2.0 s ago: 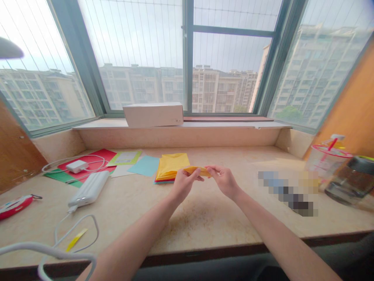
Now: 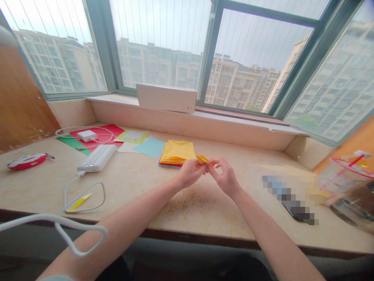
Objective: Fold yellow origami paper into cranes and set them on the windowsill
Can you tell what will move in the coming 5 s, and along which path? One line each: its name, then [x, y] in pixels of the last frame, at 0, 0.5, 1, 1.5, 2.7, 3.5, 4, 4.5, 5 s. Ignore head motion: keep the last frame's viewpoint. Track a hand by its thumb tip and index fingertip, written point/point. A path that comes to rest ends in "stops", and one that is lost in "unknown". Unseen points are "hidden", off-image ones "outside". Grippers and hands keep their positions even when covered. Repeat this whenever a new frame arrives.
left hand: [207, 166]/[210, 169] [207, 166]/[211, 171] [207, 165]/[211, 171] [206, 164]/[207, 172] [209, 163]/[209, 169] [210, 164]/[205, 157] [210, 165]/[211, 172] [207, 165]/[210, 171] [204, 160]/[206, 170]

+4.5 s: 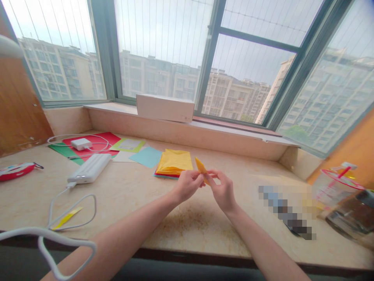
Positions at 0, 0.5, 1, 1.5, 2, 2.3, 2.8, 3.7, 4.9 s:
left hand: [204, 176]/[208, 183] [202, 172]/[204, 182] [203, 170]/[205, 181] [204, 171]/[204, 183] [204, 172]/[204, 183] [205, 173]/[204, 184] [206, 177]/[208, 182] [207, 176]/[208, 177] [204, 169]/[202, 166]

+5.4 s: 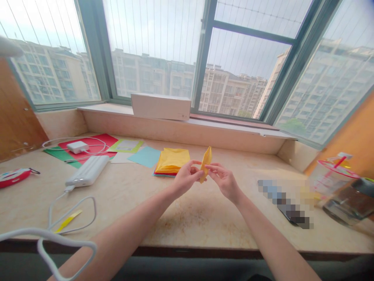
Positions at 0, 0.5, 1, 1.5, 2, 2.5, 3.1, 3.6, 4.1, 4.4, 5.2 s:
folded yellow origami paper: [206, 164] [207, 164] [208, 166] [209, 167] [208, 167] [206, 171] [204, 171] [203, 171] [206, 168] [207, 167] [212, 163]
left hand: [206, 171]/[203, 165] [204, 169]/[208, 166] [203, 171]/[208, 168] [205, 173]/[208, 170] [205, 172]/[206, 170] [207, 172]/[205, 175] [205, 168]/[205, 174] [203, 168]/[202, 166] [205, 169]/[205, 171] [206, 170]/[201, 161] [211, 178]/[209, 180]

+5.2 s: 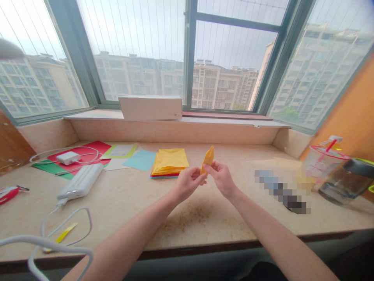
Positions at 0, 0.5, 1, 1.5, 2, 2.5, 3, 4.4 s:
folded yellow origami paper: [207, 161] [210, 160] [211, 161] [201, 170] [198, 169] [200, 168] [200, 168] [201, 164]
left hand: [208, 175]/[206, 178] [207, 171]/[206, 179] [206, 170]/[205, 179] [197, 162]/[203, 170] [199, 164]/[199, 167] [200, 165]/[199, 166] [200, 167]/[198, 161] [200, 169]/[197, 156]
right hand: [204, 165]/[205, 168] [206, 164]/[206, 164] [208, 161]/[206, 164] [206, 171]/[199, 168] [203, 168]/[204, 158] [203, 167]/[203, 160] [203, 167]/[204, 164] [203, 169]/[200, 161]

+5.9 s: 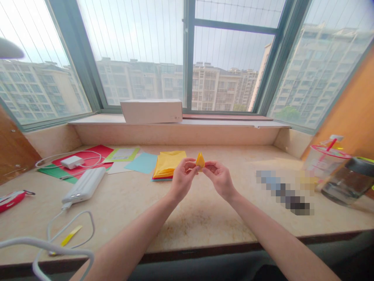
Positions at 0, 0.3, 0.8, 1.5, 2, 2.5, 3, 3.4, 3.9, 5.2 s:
folded yellow origami paper: [200, 162] [201, 162] [202, 162] [202, 163] [202, 163] [202, 163] [204, 165] [203, 164] [201, 166] [201, 169]
left hand: [201, 167]/[196, 162] [200, 168]/[197, 167] [204, 172]/[203, 166] [201, 169]/[198, 165] [201, 169]/[198, 161] [203, 169]/[202, 166] [203, 169]/[202, 168] [204, 171]/[200, 161] [203, 170]/[201, 168] [199, 167]/[201, 165]

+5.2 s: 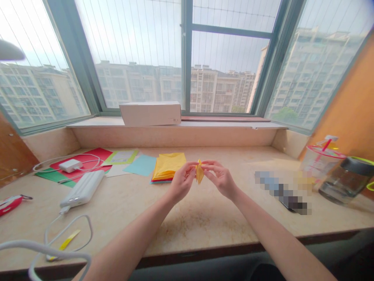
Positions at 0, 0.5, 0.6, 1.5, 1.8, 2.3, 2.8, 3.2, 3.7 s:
left hand: [198, 169]/[200, 166] [199, 171]/[200, 168] [199, 171]/[200, 169] [201, 174]/[200, 175] [201, 172]/[197, 169] [202, 173]/[199, 170] [202, 173]/[198, 176] [201, 171]/[195, 167] [202, 171]/[201, 172]
right hand: [205, 173]/[201, 168] [205, 173]/[201, 170] [205, 173]/[202, 170] [205, 174]/[202, 172] [204, 172]/[203, 169] [205, 172]/[204, 170] [205, 172]/[205, 173] [204, 171]/[205, 172] [205, 170]/[211, 164]

